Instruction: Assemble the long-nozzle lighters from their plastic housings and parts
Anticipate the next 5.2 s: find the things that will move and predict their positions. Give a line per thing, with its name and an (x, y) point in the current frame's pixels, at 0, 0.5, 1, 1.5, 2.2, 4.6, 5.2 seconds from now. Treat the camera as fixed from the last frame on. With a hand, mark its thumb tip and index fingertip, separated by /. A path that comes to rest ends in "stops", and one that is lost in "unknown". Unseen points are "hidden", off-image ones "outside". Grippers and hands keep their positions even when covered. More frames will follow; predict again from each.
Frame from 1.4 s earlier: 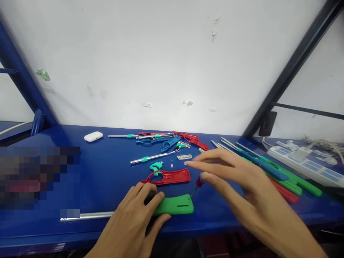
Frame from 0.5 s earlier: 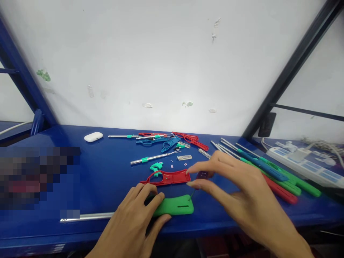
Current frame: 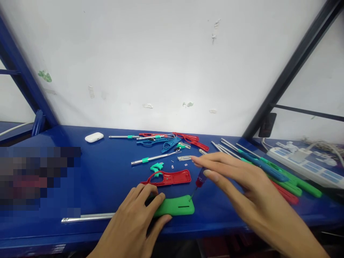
green long-nozzle lighter: (164, 207) (164, 207) (164, 207) (164, 207) (164, 207) (249, 165) (230, 172)
small red-handled screwdriver: (199, 183) (198, 182) (200, 186) (200, 185) (199, 184) (210, 173) (210, 173)
left hand: (162, 212)/(167, 202) (162, 212)/(167, 202) (163, 211)/(168, 201) (162, 210)/(167, 200) (163, 211)/(168, 199) (145, 184)/(155, 173) (160, 204)/(152, 164)
right hand: (204, 173)/(190, 167) (202, 167)/(193, 166) (197, 175)/(201, 181) (205, 176)/(193, 172) (189, 168)/(193, 177) (253, 168)/(253, 165) (227, 163)/(234, 162)

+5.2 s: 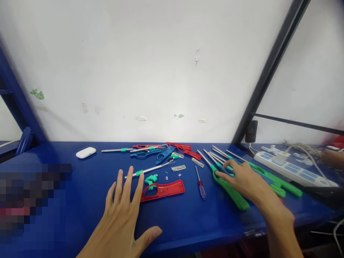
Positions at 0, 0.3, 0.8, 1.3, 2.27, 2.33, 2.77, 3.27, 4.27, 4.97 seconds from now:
red lighter housing half: (188, 152) (188, 152) (185, 148) (189, 171) (178, 215) (178, 215) (178, 214) (177, 214) (180, 214) (181, 215)
metal nozzle tube with green collar and wires: (147, 171) (147, 171) (147, 171) (147, 171) (147, 171) (148, 171) (142, 167) (125, 215) (132, 212) (135, 211)
left hand: (155, 219)/(146, 178) (155, 221)/(146, 180) (153, 223)/(145, 182) (154, 219)/(147, 179) (143, 180)/(141, 171) (143, 180)/(141, 171) (130, 172)/(135, 171) (111, 220)/(120, 215) (115, 218)/(131, 211) (129, 213)/(137, 204)
right hand: (218, 171)/(225, 169) (201, 156)/(201, 150) (188, 151)/(188, 145) (195, 177)/(189, 166) (187, 231)/(183, 217) (187, 232)/(183, 217) (187, 232)/(183, 214) (188, 230)/(185, 215) stops

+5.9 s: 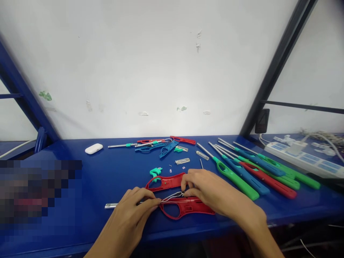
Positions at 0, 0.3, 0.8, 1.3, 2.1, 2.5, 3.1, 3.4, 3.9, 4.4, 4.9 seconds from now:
red lighter housing half: (187, 206) (186, 205) (186, 206) (183, 207) (179, 208) (180, 207) (182, 209) stops
metal nozzle tube with green collar and wires: (134, 204) (133, 205) (133, 205) (133, 206) (138, 202) (138, 202) (125, 202) (126, 203) (126, 202) (127, 202) (129, 198)
green plastic trigger: (155, 175) (155, 175) (155, 175) (155, 175) (154, 175) (150, 169) (171, 205) (170, 207) (172, 207) (176, 206) (177, 204)
left hand: (155, 205)/(164, 203) (154, 203)/(163, 203) (155, 201)/(164, 202) (151, 201)/(164, 203) (146, 172)/(154, 173) (140, 166)/(145, 170) (158, 199)/(170, 204) (159, 200)/(169, 206) (161, 201)/(169, 208) (168, 198)/(173, 206) (167, 195)/(174, 202)
right hand: (191, 189)/(185, 196) (191, 187)/(191, 196) (188, 191)/(189, 201) (187, 202)/(190, 209) (186, 205)/(184, 211) (187, 204)/(185, 211) (186, 204)/(185, 210) (188, 202)/(187, 207) (189, 202)/(187, 208) (186, 208)/(187, 212) (185, 208)/(186, 212)

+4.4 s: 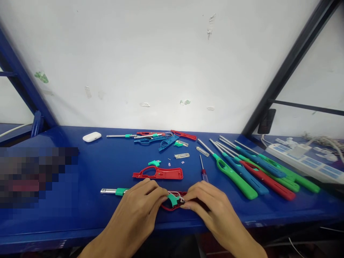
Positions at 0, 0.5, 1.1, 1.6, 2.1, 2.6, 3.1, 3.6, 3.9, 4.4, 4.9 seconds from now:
red lighter housing half: (179, 204) (181, 204) (184, 203) (184, 204) (184, 203) (185, 201) (182, 202) (183, 202) (181, 201) stops
left hand: (165, 191)/(170, 199) (164, 189)/(171, 195) (165, 186)/(168, 194) (161, 188)/(167, 197) (161, 189)/(167, 196) (165, 189)/(168, 196) (161, 184)/(164, 195) (164, 186)/(163, 197) (162, 186)/(165, 196) (158, 184)/(165, 194) (159, 183)/(165, 194)
right hand: (183, 202)/(184, 207) (182, 202)/(183, 206) (186, 189)/(178, 194) (185, 191)/(183, 199) (184, 186)/(182, 195) (187, 205)/(186, 202) (186, 197)/(182, 202) (188, 195)/(184, 200) (185, 196)/(182, 200) stops

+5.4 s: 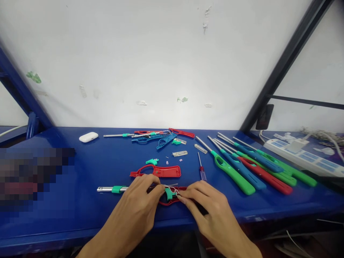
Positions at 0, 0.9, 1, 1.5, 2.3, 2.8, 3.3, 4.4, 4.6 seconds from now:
clear plastic fuel tank: (200, 149) (200, 149) (200, 149) (200, 149) (200, 149) (200, 149) (199, 149) (186, 142) (183, 141)
left hand: (157, 190)/(167, 193) (161, 198)/(169, 194) (160, 199)/(168, 193) (160, 197)/(163, 180) (157, 196)/(167, 190) stops
right hand: (183, 197)/(177, 200) (186, 196)/(179, 201) (187, 193)/(179, 196) (167, 185)/(166, 189) (166, 168)/(165, 175) (183, 141)/(183, 137) (182, 141)/(182, 136) (184, 141)/(183, 136) (178, 150)/(180, 147)

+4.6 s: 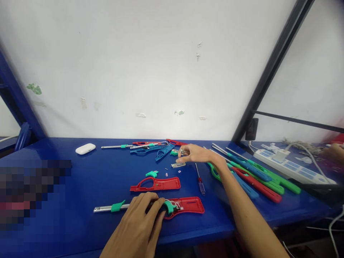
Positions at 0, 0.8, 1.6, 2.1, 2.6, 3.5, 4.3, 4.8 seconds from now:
clear plastic fuel tank: (183, 153) (185, 157) (179, 163) (181, 175) (180, 169) (172, 172) (164, 179) (174, 180)
small white plastic piece: (180, 171) (180, 171) (164, 171) (160, 175) (155, 172) (158, 169) (154, 176) (164, 179)
left hand: (159, 212)/(169, 203) (159, 213)/(168, 200) (166, 176)/(172, 175) (161, 173)/(167, 184) (156, 167)/(157, 171) (154, 172)/(160, 175) (147, 177)/(154, 183) (158, 181)/(163, 186)
right hand: (177, 161)/(179, 158) (179, 169)/(180, 168) (166, 168)/(166, 173) (164, 173)/(158, 176) (171, 177)/(162, 161) (163, 176)/(157, 168) (160, 182)/(150, 177) (166, 184)/(155, 178)

